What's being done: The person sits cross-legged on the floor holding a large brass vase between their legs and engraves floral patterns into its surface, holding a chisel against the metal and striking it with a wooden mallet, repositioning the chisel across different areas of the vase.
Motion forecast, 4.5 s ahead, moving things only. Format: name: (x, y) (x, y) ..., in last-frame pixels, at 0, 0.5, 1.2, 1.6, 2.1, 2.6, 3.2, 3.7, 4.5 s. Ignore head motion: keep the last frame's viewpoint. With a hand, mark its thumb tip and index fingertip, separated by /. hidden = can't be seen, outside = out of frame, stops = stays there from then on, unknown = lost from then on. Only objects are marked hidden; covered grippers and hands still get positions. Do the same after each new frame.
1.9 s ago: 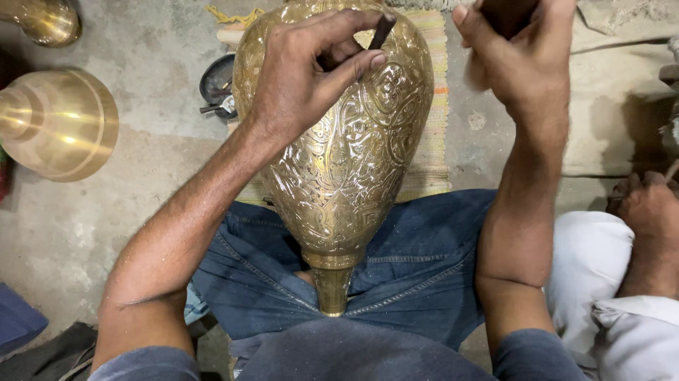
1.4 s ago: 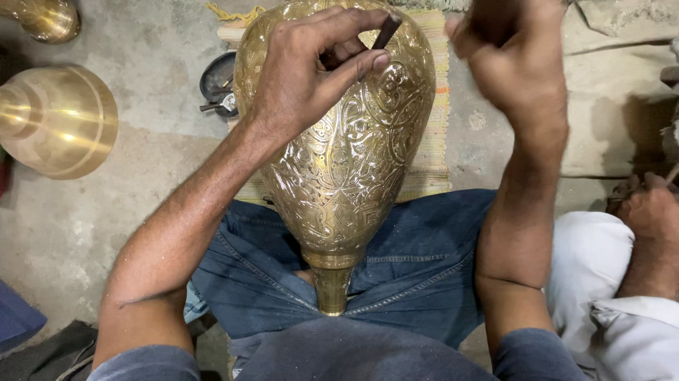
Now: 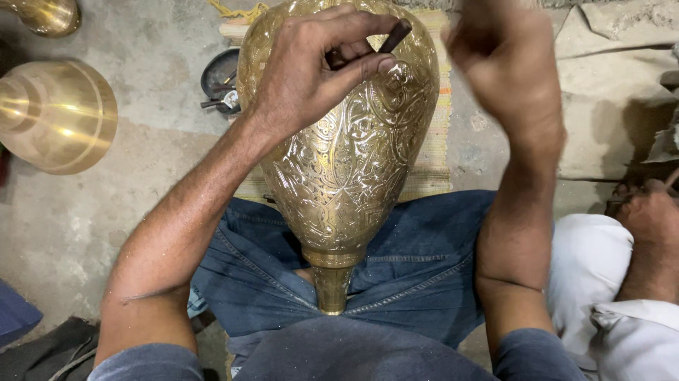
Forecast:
small dark metal chisel: (393, 39) (392, 45) (394, 46) (356, 28) (366, 39) (374, 46) (382, 42) stops
wooden stick mallet: (484, 21) (444, 25) (447, 24) (432, 24) (459, 10) (460, 22) (510, 5) (505, 7) (447, 23)
left hand: (387, 66)/(391, 30) (386, 68)/(391, 30) (390, 69)/(393, 36) (360, 57)/(350, 15) (370, 65)/(362, 28) (378, 69)/(376, 32) stops
right hand: (452, 31)/(469, 13) (456, 29)/(472, 23) (471, 38)/(485, 22) (463, 47)/(469, 29) (495, 34)/outside (481, 23)/(496, 24) (485, 33)/(494, 29) (470, 36)/(501, 27) (477, 34)/(483, 28)

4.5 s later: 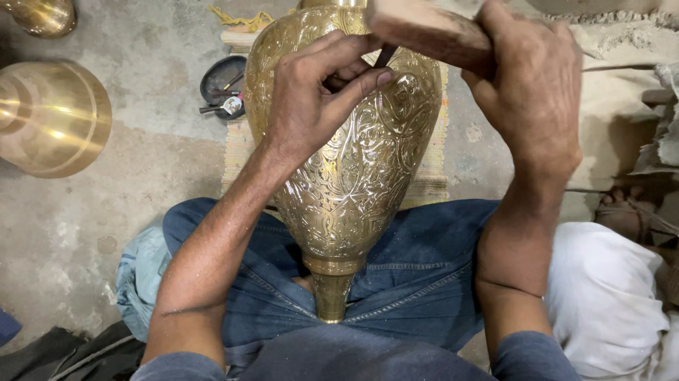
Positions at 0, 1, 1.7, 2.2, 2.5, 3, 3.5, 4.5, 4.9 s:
small dark metal chisel: (384, 57) (373, 52) (374, 56) (375, 50) (377, 51) (378, 50) (366, 62) (372, 59) (372, 60)
wooden stick mallet: (448, 37) (516, 27) (528, 27) (504, 28) (496, 30) (458, 27) (473, 28) (499, 28) (447, 37)
left hand: (384, 76)/(380, 43) (371, 77)/(369, 41) (375, 81)/(372, 43) (373, 78)/(370, 43) (375, 75)/(371, 43) (377, 76)/(374, 42) (367, 82)/(362, 52) (371, 85)/(368, 52) (373, 85)/(367, 53)
right hand: (476, 49)/(482, 43) (488, 46)/(504, 49) (488, 26)/(518, 46) (476, 40)/(487, 35) (465, 51)/(501, 56) (477, 51)/(491, 47) (515, 41)/(518, 12) (475, 47)/(491, 32) (466, 52)/(485, 36)

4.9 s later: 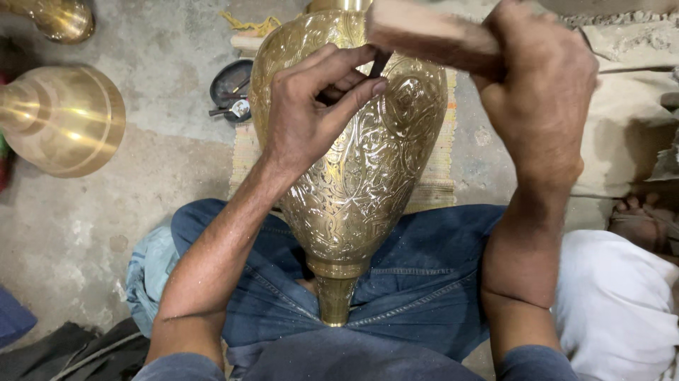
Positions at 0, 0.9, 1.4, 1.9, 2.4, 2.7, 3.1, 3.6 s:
small dark metal chisel: (378, 65) (373, 66) (374, 68) (373, 69) (361, 75) (361, 74) (363, 78) (365, 81)
left hand: (378, 89)/(373, 57) (375, 91)/(370, 56) (377, 88)/(371, 55) (375, 90)/(368, 57) (365, 92)/(357, 65) (364, 95)/(354, 65) (366, 95)/(355, 66) (369, 97)/(361, 69)
right hand: (473, 56)/(492, 39) (469, 45)/(496, 32) (476, 54)/(489, 43) (466, 53)/(486, 43) (495, 50)/(511, 24) unknown

